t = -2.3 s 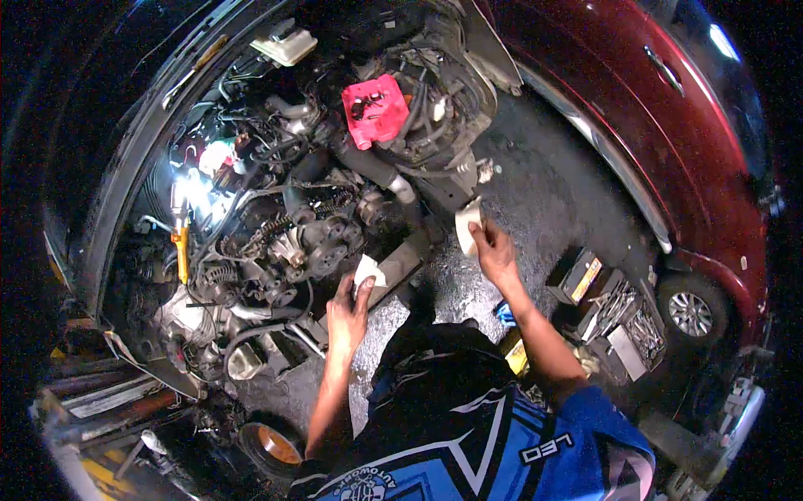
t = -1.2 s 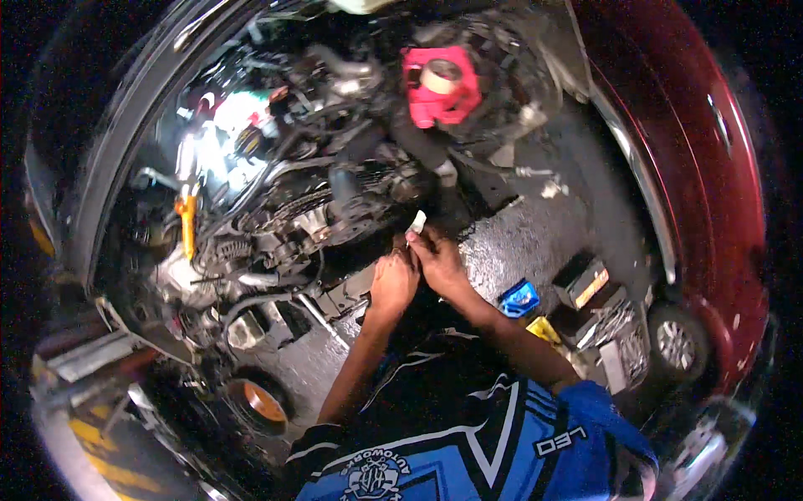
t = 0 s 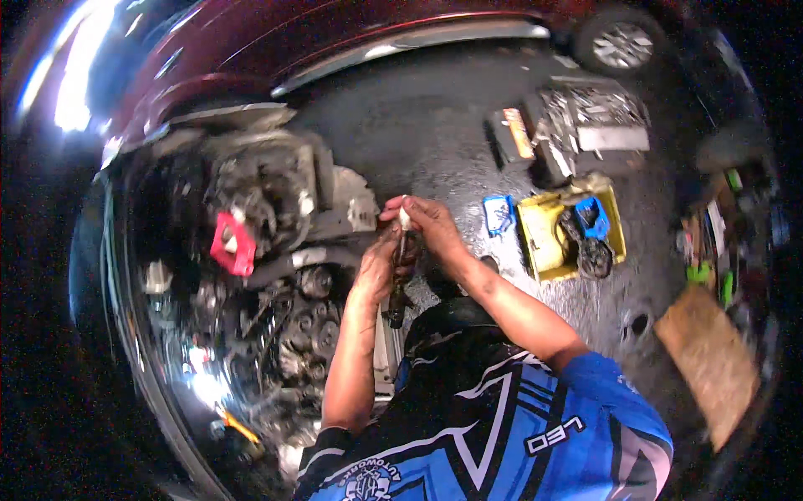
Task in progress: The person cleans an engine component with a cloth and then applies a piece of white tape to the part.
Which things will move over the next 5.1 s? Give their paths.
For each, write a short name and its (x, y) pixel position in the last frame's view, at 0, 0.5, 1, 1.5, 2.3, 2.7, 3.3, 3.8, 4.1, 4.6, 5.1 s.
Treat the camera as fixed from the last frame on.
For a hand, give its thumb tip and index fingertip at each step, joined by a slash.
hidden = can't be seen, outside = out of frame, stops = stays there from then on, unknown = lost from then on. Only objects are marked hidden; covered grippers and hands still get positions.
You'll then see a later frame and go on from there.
piece of white tape: (404, 218) (453, 217) hidden hidden hidden hidden hidden hidden hidden hidden hidden
slim metal fuel injector: (399, 269) (484, 243) (541, 232) (552, 221) (536, 211) (536, 211) (533, 215) stops
left hand: (397, 225)/(408, 228) (447, 197)/(458, 201) (494, 214)/(495, 219) (411, 320)/(412, 310) (403, 346)/(397, 351) (403, 342)/(399, 347) (402, 353)/(398, 358) (404, 354)/(400, 360) (401, 357)/(398, 363) (403, 354)/(401, 360) (421, 370)/(421, 367)
right hand: (409, 200)/(389, 205) (455, 259)/(459, 257) (499, 267)/(502, 260) (548, 251)/(552, 252) (532, 235)/(533, 230) (534, 234)/(536, 227) (536, 235)/(536, 230) (542, 241)/(545, 236) (534, 241)/(538, 233) (539, 243)/(542, 236) (548, 288)/(550, 284)

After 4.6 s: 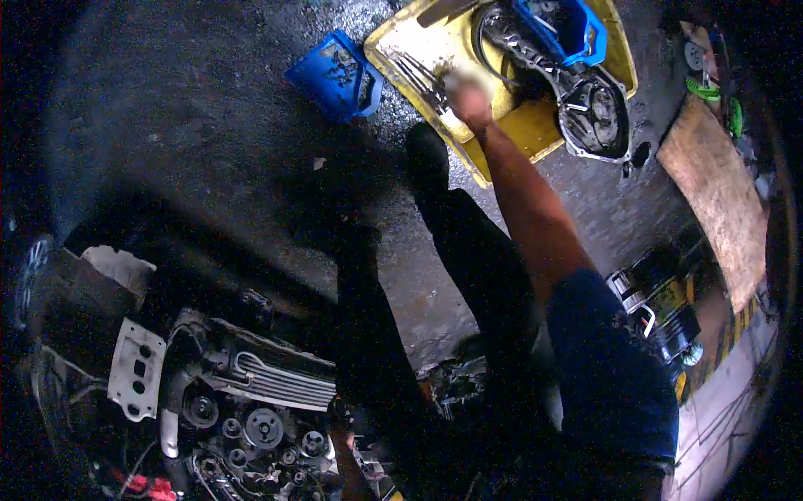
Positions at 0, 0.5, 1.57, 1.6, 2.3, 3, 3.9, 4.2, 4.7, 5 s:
left hand: (339, 404)/(343, 400) (369, 441)/(368, 425) (338, 500)/(336, 489) outside/(330, 491) outside/(359, 494) outside outside outside outside outside
right hand: (454, 90)/(454, 73) (518, 222)/(518, 208) outside outside outside outside outside outside outside outside

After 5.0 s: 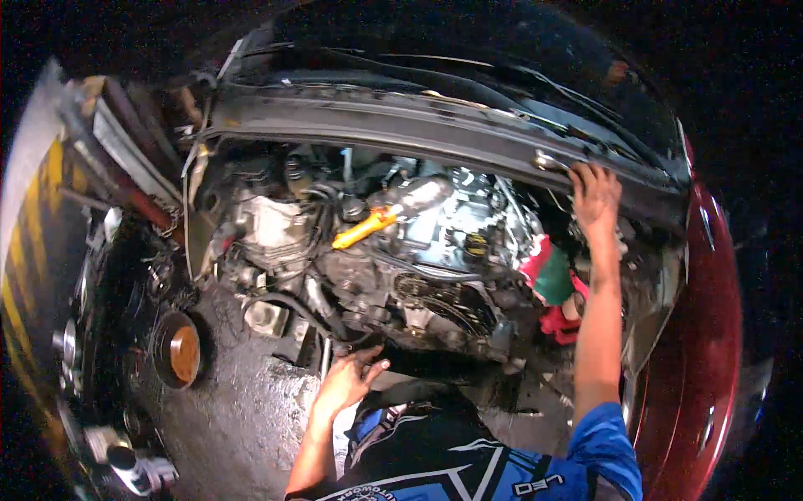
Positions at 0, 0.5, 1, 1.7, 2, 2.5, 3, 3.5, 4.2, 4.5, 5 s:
red and green cloth: (547, 271) (547, 271) (547, 271) (540, 268) (546, 273) (587, 311) (576, 310) stops
ratchet wrench with yellow-brown handle: (571, 169) (593, 170) (631, 366) (577, 412) (590, 413) (594, 417) (578, 394) (561, 373) (554, 377) (561, 388) (511, 350)
long metal socket bit: hidden hidden hidden hidden hidden hidden (321, 80) (321, 80) (346, 84) (361, 87) (488, 302)
left hand: (387, 364)/(377, 350) (356, 367)/(347, 356) (397, 339)/(391, 327) (530, 261)/(540, 253) (549, 276)/(556, 256) (583, 320)/(583, 315) (539, 264)/(541, 250) (343, 127)/(340, 121) (347, 83)/(366, 78) (370, 86)/(368, 77) (481, 299)/(486, 291)
right hand: (576, 177)/(577, 166) (601, 181)/(603, 172) (627, 372)/(620, 363) (573, 416)/(561, 413) (590, 416)/(577, 413) (597, 419)/(585, 417) (579, 397)/(576, 394) (577, 368)/(569, 362) (564, 375)/(557, 378) (568, 388)/(569, 379) (518, 348)/(510, 323)

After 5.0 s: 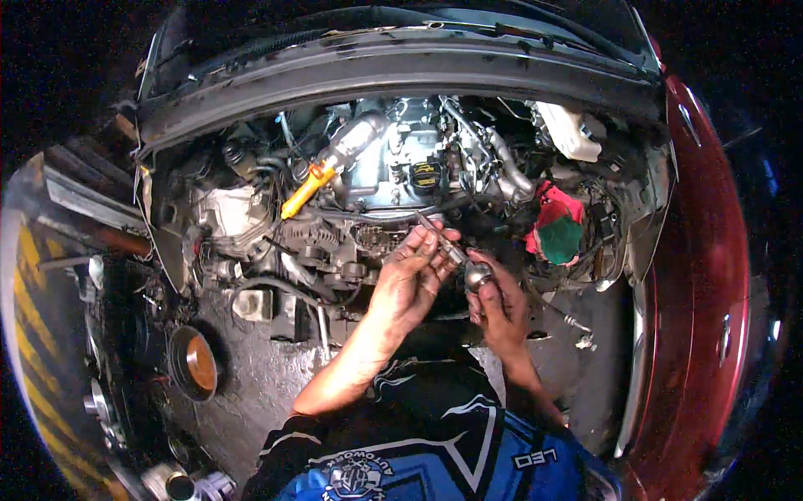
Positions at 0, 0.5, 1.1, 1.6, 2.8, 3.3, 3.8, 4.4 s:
ratchet wrench with yellow-brown handle: (477, 288) (472, 293) (498, 291) (491, 309) (438, 145) (431, 137) (435, 131) (414, 122)
long metal socket bit: (440, 238) (437, 251) (461, 244) (460, 263) (396, 131) stops
work light with yellow handle: (329, 165) (329, 165) (329, 165) (332, 163) (293, 196) (298, 188) (291, 194) (289, 195)
left hand: (429, 237)/(436, 226) (437, 257)/(442, 245) (369, 205)/(358, 190) (335, 181)/(316, 161) (294, 212)/(282, 188) (299, 202)/(289, 180) (299, 207)/(283, 182) (299, 209)/(281, 184)
right hand: (486, 285)/(474, 255) (472, 288)/(459, 260) (508, 270)/(496, 247) (499, 289)/(491, 267) (409, 120)/(412, 125) (397, 119)/(406, 124) (403, 121)/(405, 121) (388, 122)/(396, 121)

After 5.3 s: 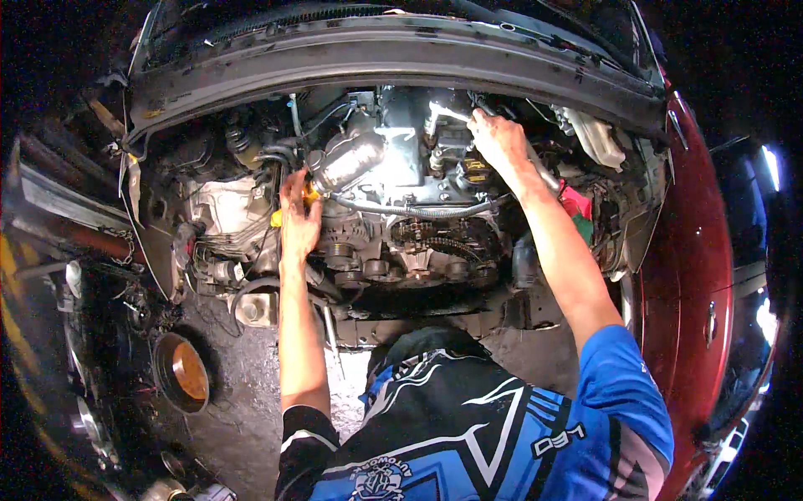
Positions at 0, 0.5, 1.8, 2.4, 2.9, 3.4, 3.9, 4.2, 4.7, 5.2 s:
ratchet wrench with yellow-brown handle: (468, 119) (471, 120) (457, 114) (442, 113) (473, 112) (498, 135) (510, 266) (468, 229) (311, 15) (358, 8)
long metal socket bit: (432, 123) (433, 122) hidden hidden hidden (444, 132) (445, 261) (370, 289) (300, 313) (370, 246)
left hand: (316, 196)/(303, 170) (337, 169)/(326, 153) (434, 103)/(433, 88) (437, 116)/(428, 119) (347, 291)/(353, 287) (387, 285)/(386, 274) (424, 264)/(440, 239) (295, 265)/(290, 253) (310, 319)/(300, 311) (381, 255)/(364, 233)
right hand: (473, 125)/(478, 120) (475, 122)/(484, 128) (459, 120)/(452, 119) (438, 110)/(432, 97) (437, 105)/(443, 100) (451, 143)/(454, 126) (499, 279)/(453, 251) (425, 202)/(374, 185) (328, 17)/(304, 9) (577, 31)/(572, 13)

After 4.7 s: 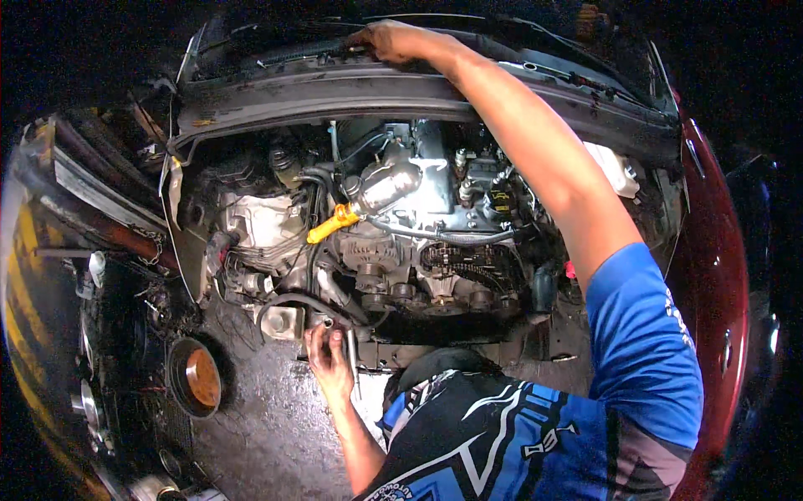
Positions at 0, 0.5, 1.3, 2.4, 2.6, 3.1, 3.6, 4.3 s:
ratchet wrench with yellow-brown handle: (354, 49) (398, 47) stops
long metal socket bit: (327, 324) (400, 264) hidden hidden hidden hidden hidden hidden
left hand: (337, 331)/(327, 324) (410, 272)/(396, 252) (453, 150)/(452, 141) (458, 143)/(460, 123) (464, 141)/(461, 122) (463, 140)/(458, 123) (455, 141)/(453, 124) (469, 140)/(462, 123)
right hand: (369, 52)/(347, 42) (587, 67)/(582, 50) (602, 81)/(613, 74) (607, 81)/(611, 79) stops

